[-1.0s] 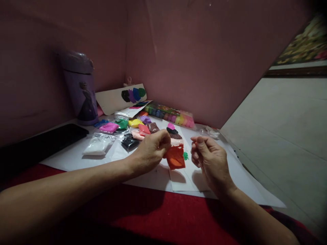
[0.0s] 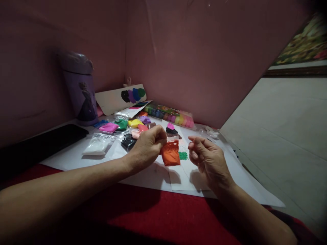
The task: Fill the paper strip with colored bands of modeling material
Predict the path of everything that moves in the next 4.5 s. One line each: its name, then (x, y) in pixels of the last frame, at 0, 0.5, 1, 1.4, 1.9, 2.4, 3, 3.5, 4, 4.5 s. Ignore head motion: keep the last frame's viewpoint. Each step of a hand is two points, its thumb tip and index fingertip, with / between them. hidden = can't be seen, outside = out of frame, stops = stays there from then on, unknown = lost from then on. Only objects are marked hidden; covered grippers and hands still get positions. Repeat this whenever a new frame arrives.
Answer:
small plastic bag of orange clay: (171, 152) (170, 148) (168, 147) (171, 151) (172, 155) (173, 159) (173, 162) (172, 165) (172, 166) (172, 168)
left hand: (165, 140)/(165, 142) (163, 137)/(163, 139) (163, 137)/(162, 137) (166, 139)/(165, 141) (177, 148)/(173, 141) (180, 151)/(175, 145) (178, 149)/(172, 150) (175, 152)/(174, 155) (176, 153)/(176, 156) (177, 154)/(175, 156)
right hand: (194, 137)/(191, 138) (192, 143)/(193, 137) (194, 141)/(193, 136) (176, 150)/(175, 155) (178, 150)/(178, 155) (182, 147)/(183, 152) (181, 149)/(182, 152) (179, 152)/(180, 156) (179, 154)/(181, 158) (179, 154)/(179, 158)

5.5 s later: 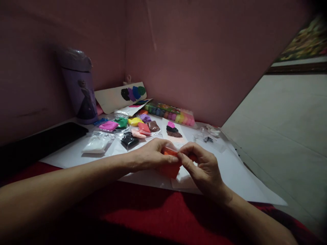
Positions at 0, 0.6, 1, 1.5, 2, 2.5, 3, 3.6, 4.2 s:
small plastic bag of orange clay: (170, 165) (170, 163) (169, 163) (169, 162) (168, 161) (169, 163) (170, 154) (171, 151) (170, 155)
left hand: (183, 159)/(176, 157) (183, 155)/(175, 158) (183, 153)/(179, 156) (181, 155)/(178, 156) (180, 150)/(176, 154) (181, 151)/(178, 152) (183, 157)/(179, 162) (181, 157)/(179, 157) (179, 150)/(179, 158)
right hand: (180, 155)/(180, 159) (184, 154)/(179, 152) (182, 155)/(179, 153) (183, 153)/(182, 155) (180, 152)/(180, 155) (182, 151)/(182, 154) (181, 151)/(181, 152) (180, 152)/(181, 156) (180, 151)/(181, 156)

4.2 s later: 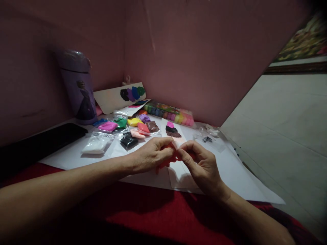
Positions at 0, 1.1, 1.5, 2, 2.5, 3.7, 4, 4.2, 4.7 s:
left hand: (178, 150)/(178, 158) (180, 151)/(179, 159) (180, 152)/(177, 159) (177, 154)/(175, 161) (174, 156)/(173, 162) (173, 157)/(172, 163) stops
right hand: (179, 151)/(179, 156) (180, 151)/(180, 154) (179, 151)/(179, 154) (177, 153)/(176, 157) (175, 155)/(175, 160) stops

